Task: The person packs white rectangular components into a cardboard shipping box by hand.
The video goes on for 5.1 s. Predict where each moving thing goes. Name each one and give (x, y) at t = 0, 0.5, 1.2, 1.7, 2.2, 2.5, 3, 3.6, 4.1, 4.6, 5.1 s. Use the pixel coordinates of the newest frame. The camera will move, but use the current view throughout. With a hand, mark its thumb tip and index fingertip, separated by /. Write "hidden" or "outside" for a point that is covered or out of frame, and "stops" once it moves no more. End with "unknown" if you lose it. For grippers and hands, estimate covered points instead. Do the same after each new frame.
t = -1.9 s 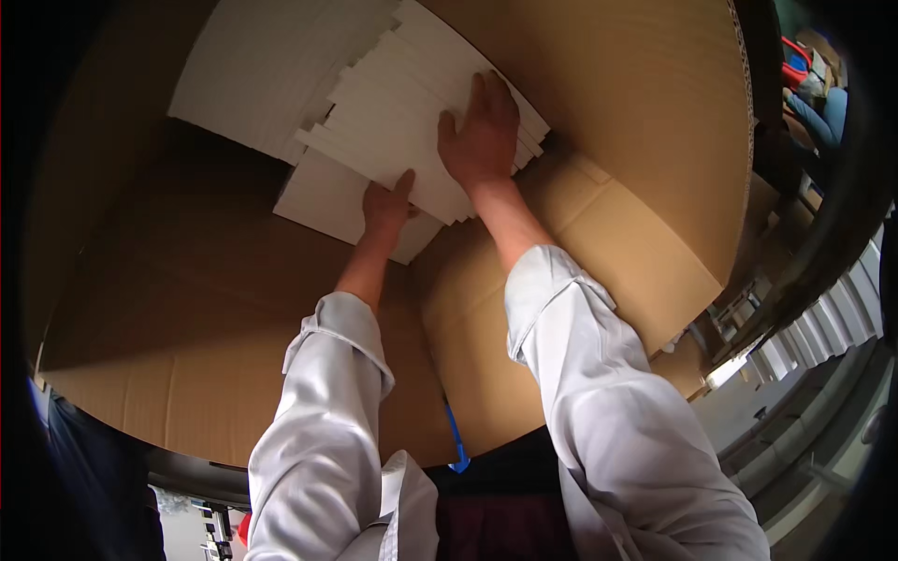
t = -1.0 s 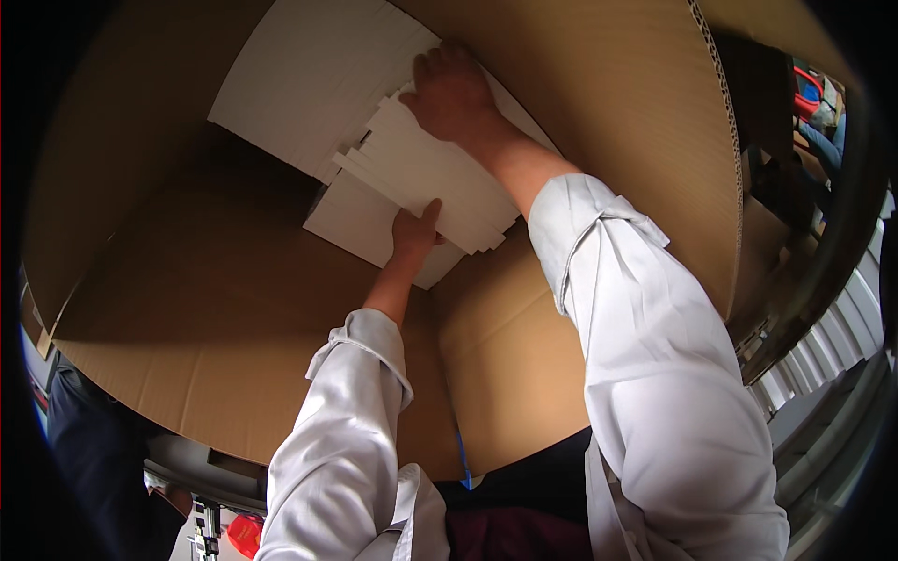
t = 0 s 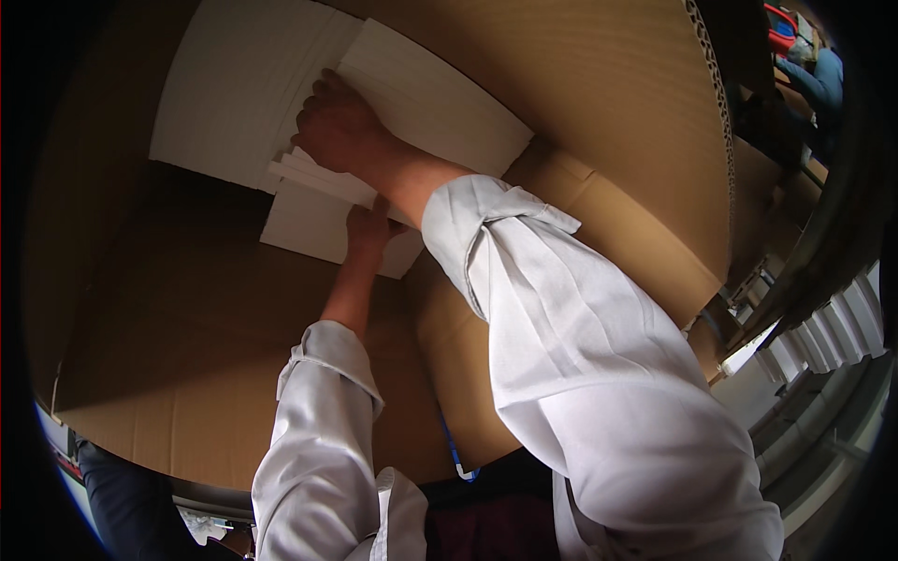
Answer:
batch of slim white boxes: (337, 177) (407, 138) (385, 130) (364, 160) (584, 262) stops
left hand: (389, 190)/(384, 210) (397, 184)/(384, 181) (419, 196)/(404, 180) (405, 173)/(405, 191) (356, 215)/(350, 213) (438, 206)/(434, 198) (795, 354)/(749, 294) (836, 280)/(781, 217) (825, 260)/(782, 206) unknown
right hand: (302, 139)/(315, 130) (287, 191)/(277, 166) (311, 167)/(302, 158) (349, 124)/(351, 101) (286, 253)/(305, 234) (502, 416)/(495, 374) (787, 387)/(791, 366) (787, 319)/(781, 285) (775, 310)/(776, 281) (795, 326)/(802, 305) (864, 346)/(872, 285)

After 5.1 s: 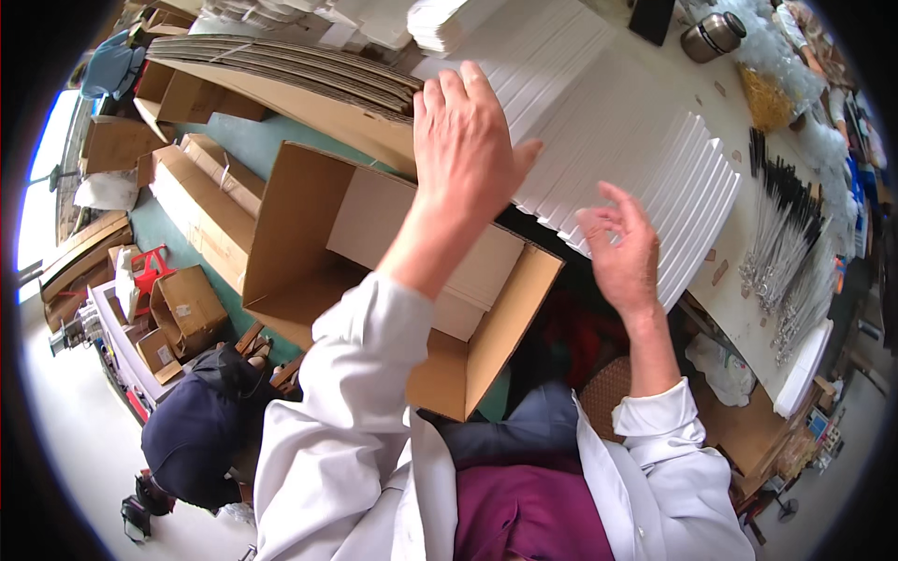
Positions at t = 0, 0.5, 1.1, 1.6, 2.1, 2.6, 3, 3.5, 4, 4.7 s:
bundle of slim white boxes: (533, 70) (522, 107) (563, 155) (610, 170) (573, 152) (573, 147) (577, 146) (576, 145) (573, 147) (581, 145)
left hand: (522, 135)/(463, 67) (530, 124)/(477, 82) (572, 183)/(524, 140) (599, 228)/(554, 171) (565, 195)/(528, 149) (558, 197)/(521, 146) (560, 198)/(523, 147) (559, 198)/(523, 146) (558, 198)/(526, 149) (571, 195)/(530, 138)
right hand: (582, 215)/(604, 188) (623, 258)/(630, 244) (702, 277)/(717, 268) (629, 263)/(694, 248) (634, 264)/(695, 253) (633, 259)/(696, 252) (640, 262)/(697, 252) (652, 266)/(702, 253) (647, 259)/(702, 254) (651, 236)/(710, 240)

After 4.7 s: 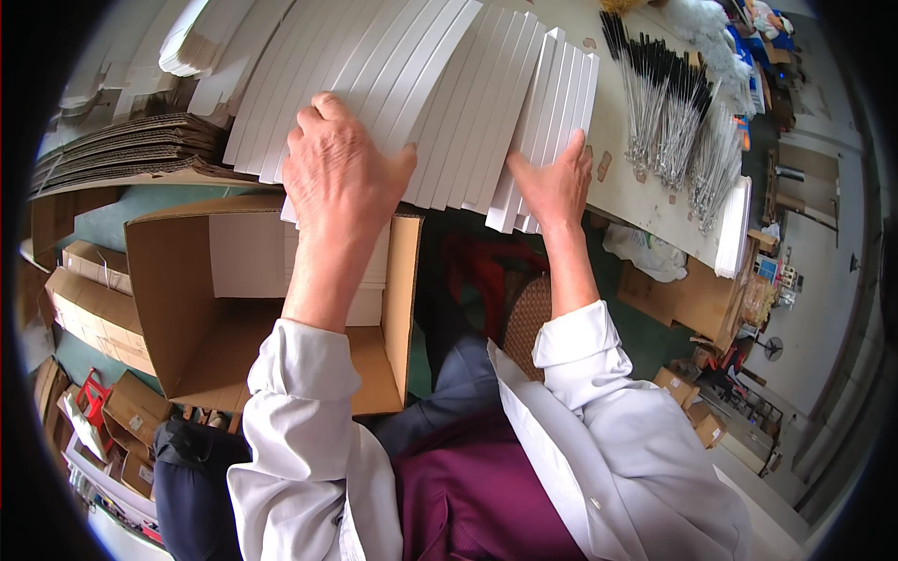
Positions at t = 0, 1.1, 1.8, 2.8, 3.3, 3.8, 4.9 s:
bundle of slim white boxes: (382, 91) (265, 348) (289, 323) (333, 315) (343, 319) (332, 320) (332, 318)
bundle of slim white boxes: (550, 129) (582, 166) (329, 271) (332, 235) (328, 232) (329, 238) (335, 239)
left hand: (391, 149)/(323, 110) (273, 381)/(233, 358) (281, 315)/(289, 335) (338, 301)/(333, 330) (355, 305)/(346, 332) (344, 297)/(357, 314) (359, 307)/(352, 303)
right hand: (510, 154)/(584, 136) (579, 276)/(606, 165) (322, 307)/(311, 240) (332, 266)/(310, 226) (333, 264)/(308, 228) (333, 264)/(309, 228) (339, 262)/(313, 222)

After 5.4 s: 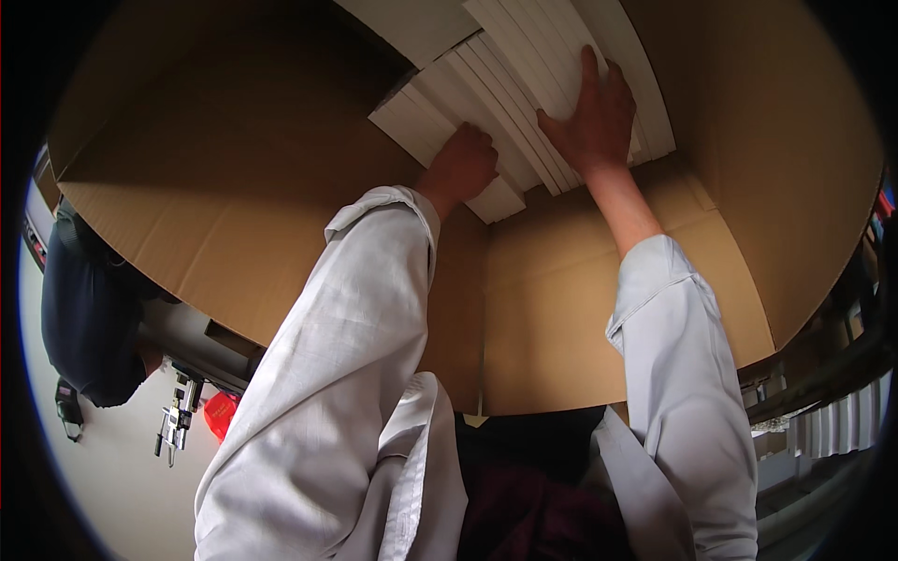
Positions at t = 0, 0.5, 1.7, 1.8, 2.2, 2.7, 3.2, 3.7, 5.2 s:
bundle of slim white boxes: (558, 63) (551, 55) hidden hidden (554, 50) (557, 52) (551, 55) (560, 50) (571, 46)
pair of slim white boxes: hidden hidden hidden hidden hidden hidden (512, 50) (519, 71) (421, 15)
left hand: (489, 172)/(483, 158) (493, 176)/(491, 174) (507, 161)/(506, 151) (508, 162)/(506, 151) (504, 159)/(501, 154) (533, 128)/(520, 137) (550, 80)/(521, 96) (543, 84)/(515, 87) outside

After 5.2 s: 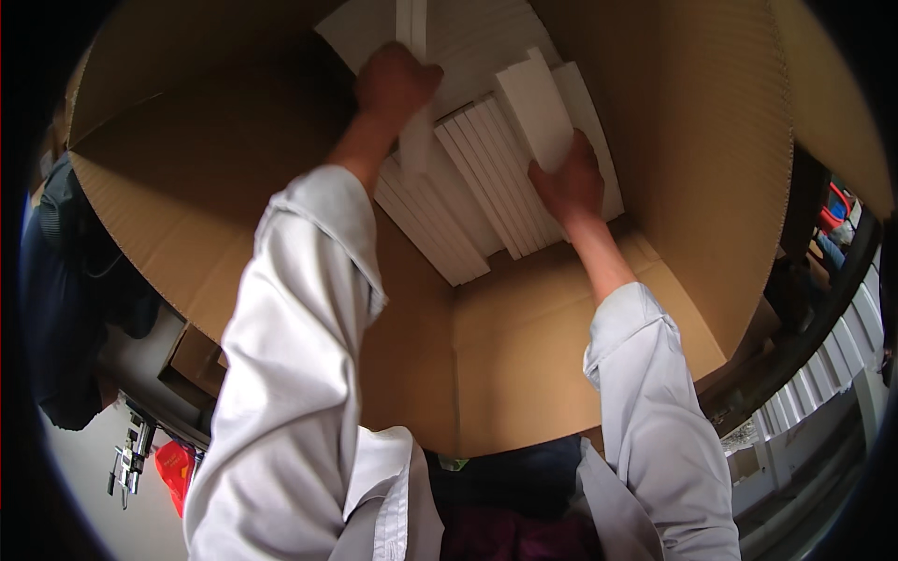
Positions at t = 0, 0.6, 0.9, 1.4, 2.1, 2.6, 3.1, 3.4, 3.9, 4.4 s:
bundle of slim white boxes: (544, 126) (479, 168) (460, 173) (437, 179) (436, 165) (443, 160) (444, 155) (440, 155) (436, 157) (439, 167)
pair of slim white boxes: (413, 84) (431, 39) (444, 34) (388, 61) stops
left hand: (430, 71)/(405, 65) (432, 51)/(415, 30) (432, 53)/(416, 48) (432, 109)/(396, 97) (427, 89)/(400, 97) (377, 93)/(383, 119) (385, 97)/(395, 113) (381, 97)/(398, 116) (390, 100)/(392, 124) (433, 122)/(390, 113)
right hand: (535, 163)/(573, 132) (489, 208)/(515, 162) (464, 215)/(493, 170) (430, 213)/(463, 174) (432, 201)/(463, 161) (438, 195)/(468, 157) (439, 195)/(469, 156) (436, 195)/(466, 155) (432, 193)/(463, 148) (429, 200)/(464, 155)

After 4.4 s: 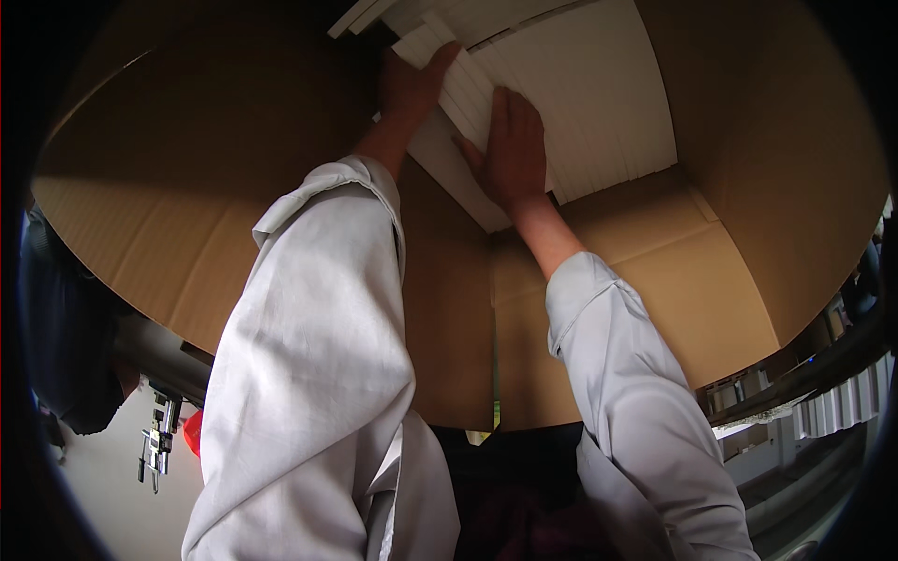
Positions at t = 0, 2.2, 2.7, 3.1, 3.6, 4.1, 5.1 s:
bundle of slim white boxes: (470, 101) (491, 146) (486, 144) (486, 144) (494, 141) stops
pair of slim white boxes: (368, 11) (368, 11) (368, 11) (368, 11) (368, 11) (368, 11) (494, 13)
left hand: (462, 51)/(409, 43) (488, 68)/(457, 60) (454, 85)/(436, 77) (466, 98)/(437, 75) (494, 95)/(455, 67) (462, 32)/(435, 5) (461, 30)/(451, 3)
right hand: (460, 137)/(501, 86) (513, 176)/(518, 185) (503, 193)/(515, 189) (510, 194)/(522, 191) (557, 150)/(565, 151) (569, 138)/(589, 131) (566, 142)/(583, 134)

